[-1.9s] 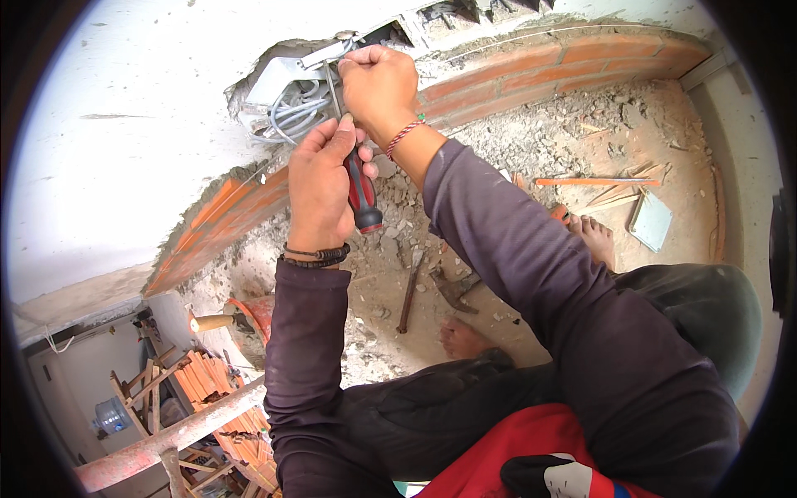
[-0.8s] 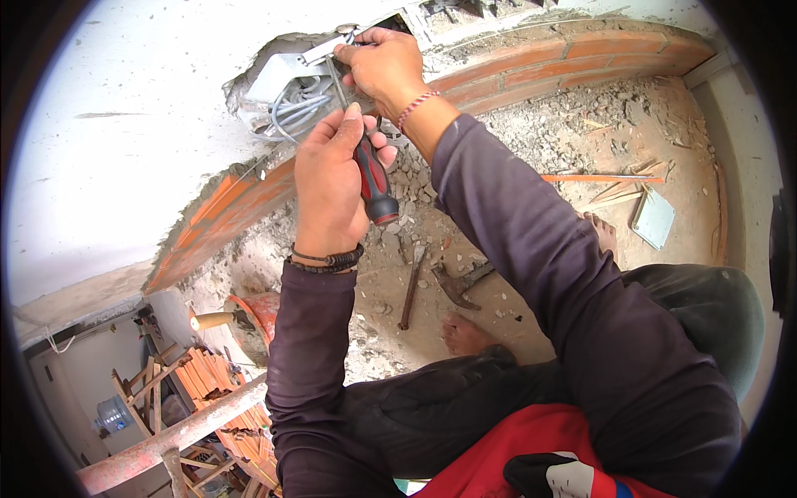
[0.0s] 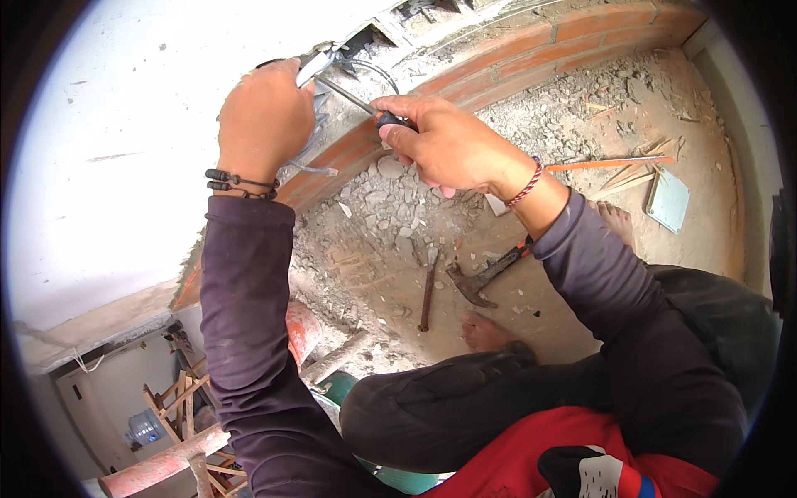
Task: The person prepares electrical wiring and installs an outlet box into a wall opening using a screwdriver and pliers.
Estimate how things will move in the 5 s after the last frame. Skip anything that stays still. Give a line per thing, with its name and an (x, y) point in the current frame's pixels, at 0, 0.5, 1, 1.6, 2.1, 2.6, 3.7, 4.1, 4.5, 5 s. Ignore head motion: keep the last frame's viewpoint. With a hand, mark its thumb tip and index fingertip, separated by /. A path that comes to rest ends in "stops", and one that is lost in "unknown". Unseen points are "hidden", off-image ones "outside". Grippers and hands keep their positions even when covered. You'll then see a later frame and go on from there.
red and black screwdriver: (392, 122) (396, 121) (401, 120) (407, 117) (421, 114) (414, 111) (405, 120) (405, 119) (406, 116) (408, 75)
left hand: (305, 80)/(294, 68) (317, 69)/(298, 71) (312, 62)/(303, 76) (307, 66)/(301, 83) (305, 69)/(299, 85) (304, 67)/(290, 82) (305, 67)/(290, 85) (316, 63)/(296, 82) (309, 64)/(297, 82) (313, 66)/(304, 79)
right hand: (383, 133)/(375, 119) (394, 130)/(381, 113) (402, 128)/(387, 110) (407, 128)/(385, 104) (415, 121)/(388, 103) (413, 113)/(385, 113) (399, 124)/(380, 118) (404, 126)/(384, 110) (405, 124)/(385, 113) (410, 84)/(391, 74)

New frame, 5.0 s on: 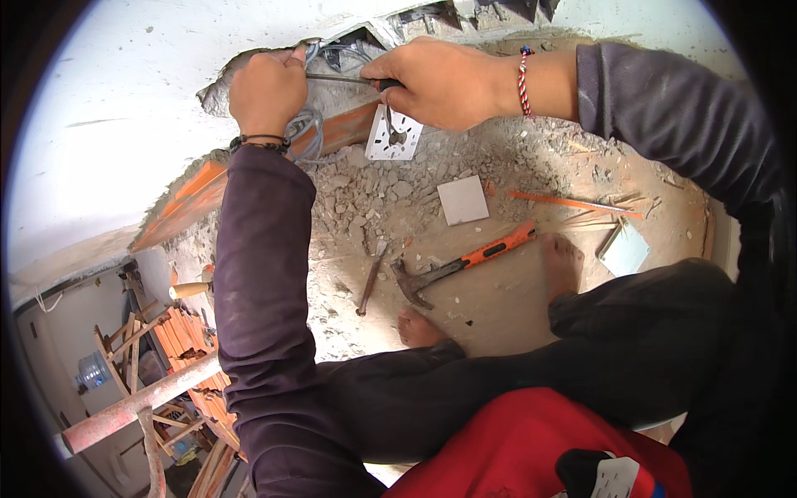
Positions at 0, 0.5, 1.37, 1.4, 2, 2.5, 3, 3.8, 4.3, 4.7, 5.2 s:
red and black screwdriver: (390, 85) (387, 110) (382, 135) (384, 136) (448, 228) (478, 240) stops
light grey outlet box: hidden (286, 113) (279, 112) (279, 112) (275, 112) (270, 111) (277, 104) (272, 101) stops
left hand: (303, 51)/(292, 60) (286, 69)/(288, 67) (294, 62)/(285, 82) (293, 62)/(285, 82) (279, 71)/(285, 78) (272, 70)/(275, 76) (296, 55)/(298, 71) (288, 114)/(280, 63) (261, 116)/(253, 71) (254, 96)/(258, 73) (225, 138)/(213, 125)
right hand: (389, 95)/(375, 78) (391, 112)/(383, 109) (392, 133)/(371, 116) (394, 135)/(373, 118) (448, 212)/(443, 213) (322, 76)/(333, 79) (317, 60)/(322, 60) (291, 75)/(290, 68) (282, 70)/(279, 64) (281, 72)/(282, 73) (294, 81)/(292, 70)

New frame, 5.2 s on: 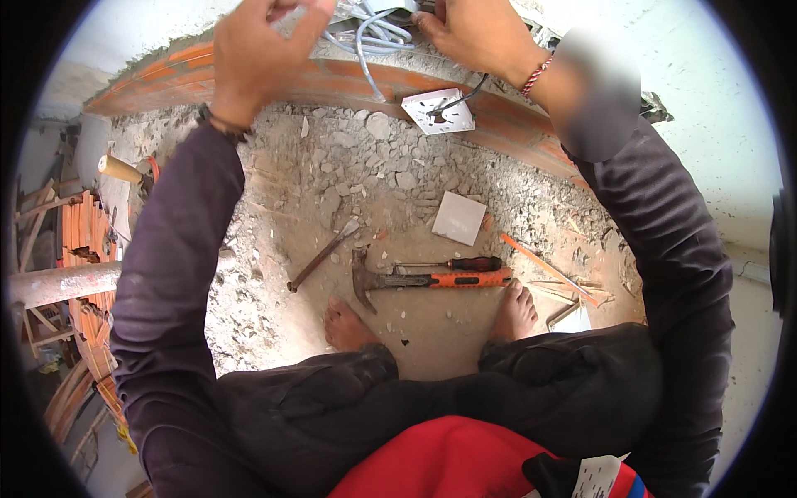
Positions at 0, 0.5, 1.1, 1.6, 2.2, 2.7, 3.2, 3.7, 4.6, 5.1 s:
light grey outlet box: (386, 5) outside outside outside outside outside (358, 6) (356, 12) (366, 2) (357, 14)
bundle of grey cables: (371, 34) (373, 27) (364, 34) (345, 34) (345, 34) (345, 34) (345, 34) (345, 34) (355, 40) (374, 63)
left hand: (326, 2)/outside (354, 49)/(332, 44) (365, 73)/(358, 18) (314, 2)/outside (326, 18)/outside (334, 18)/outside (326, 29)/outside (322, 39)/(311, 12) (352, 55)/(355, 19) (357, 50)/(346, 56)
right hand: (429, 11)/(431, 2) (423, 5)/outside outside (423, 5)/outside (418, 2)/outside outside outside (430, 1)/outside outside (424, 11)/outside

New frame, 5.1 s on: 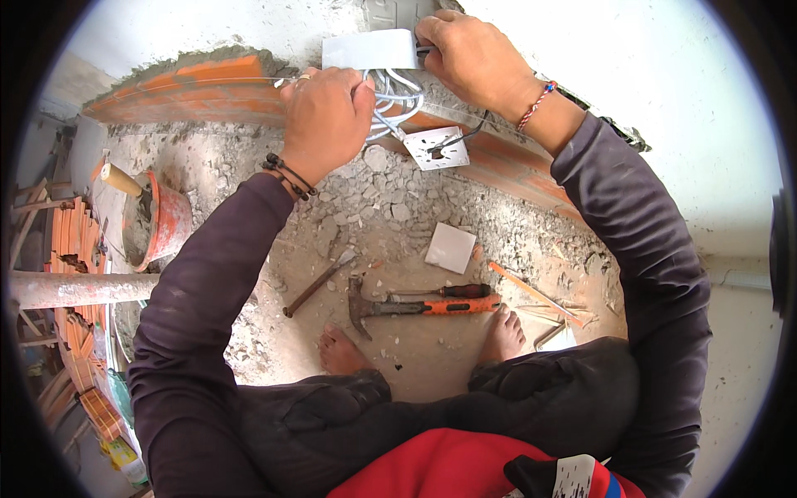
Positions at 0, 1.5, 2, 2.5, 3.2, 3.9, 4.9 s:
light grey outlet box: (370, 50) (373, 55) (374, 57) (377, 55) (375, 33) stops
bundle of grey cables: (389, 102) (386, 108) (380, 106) (377, 93) (373, 73) stops
left hand: (368, 86)/(357, 91) (329, 85)/(334, 103) (327, 74)/(339, 85) (324, 75)/(332, 81) (348, 92)/(352, 70) (341, 82)/(359, 75) (369, 67)/(376, 55)
right hand: (432, 52)/(424, 34) (436, 55)/(437, 56) (437, 54)/(439, 57) (436, 54)/(441, 55) (437, 36)/(440, 43) (433, 43)/(439, 45) (448, 53)/(444, 49)

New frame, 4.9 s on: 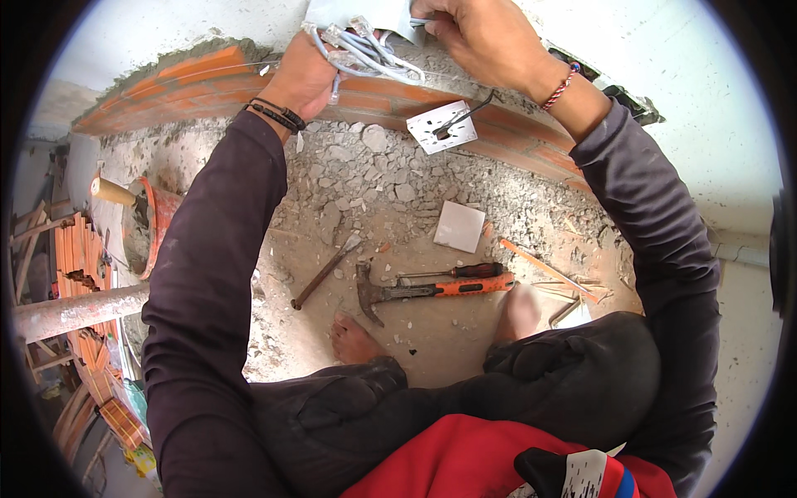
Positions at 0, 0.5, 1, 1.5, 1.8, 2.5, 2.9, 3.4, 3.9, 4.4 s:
light grey outlet box: (359, 14) (355, 8) (360, 14) (386, 16) (380, 18) (387, 16) (381, 21) (397, 21) (389, 25) (386, 32)
bundle of grey cables: (364, 55) (360, 54) (361, 60) (394, 68) stops
small white connector piece: hidden hidden hidden hidden hidden (455, 22) (454, 23) (478, 132) hidden hidden
left hand: (356, 45)/(362, 32) (354, 54)/(360, 38) (335, 53)/(338, 45) (400, 42)/outside (388, 36)/outside (384, 35)/outside (385, 43)/outside (391, 23)/outside (362, 63)/(354, 27) (376, 61)/(359, 38)
right hand: (440, 22)/(435, 18) (412, 19)/(422, 15) (433, 15)/(439, 16) outside/(447, 5) (438, 4)/(453, 12) (472, 9)/(463, 35) (475, 17)/(460, 48) (467, 90)/(469, 84) (438, 62)/(425, 13) (426, 31)/(428, 26)

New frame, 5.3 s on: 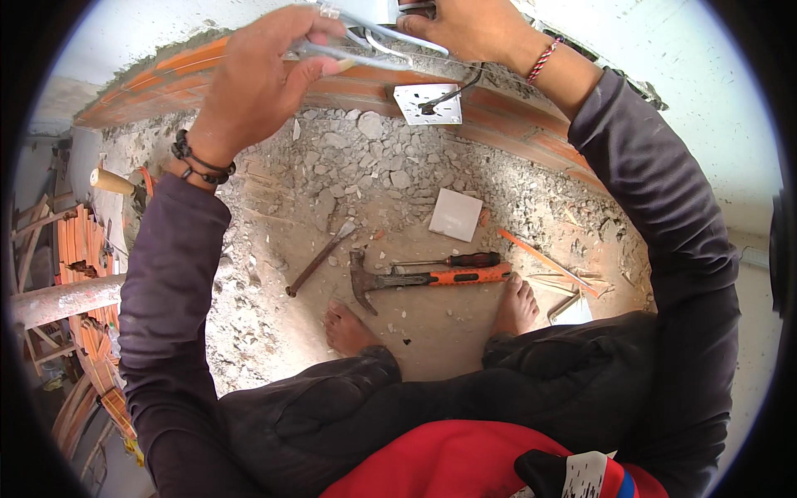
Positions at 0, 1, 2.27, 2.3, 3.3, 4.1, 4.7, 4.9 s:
light grey outlet box: (371, 10) hidden (319, 12) (319, 12) (355, 10) (353, 6) hidden hidden
bundle of grey cables: (367, 40) (341, 25) (359, 52) (357, 44) (357, 27) (351, 32) (368, 22) (372, 24)
left hand: (332, 58)/(331, 32) (232, 17)/(241, 16) (288, 75)/(275, 71) (287, 71)/(276, 67) (271, 45)/(268, 41) (293, 61)/(292, 55) (366, 56)/(329, 72) (364, 59)/(327, 76)
right hand: (412, 17)/(420, 8) (372, 12)/(363, 14) (412, 44)/(380, 45) (414, 36)/(385, 35) (423, 3)/(431, 3) (419, 1)/outside stops

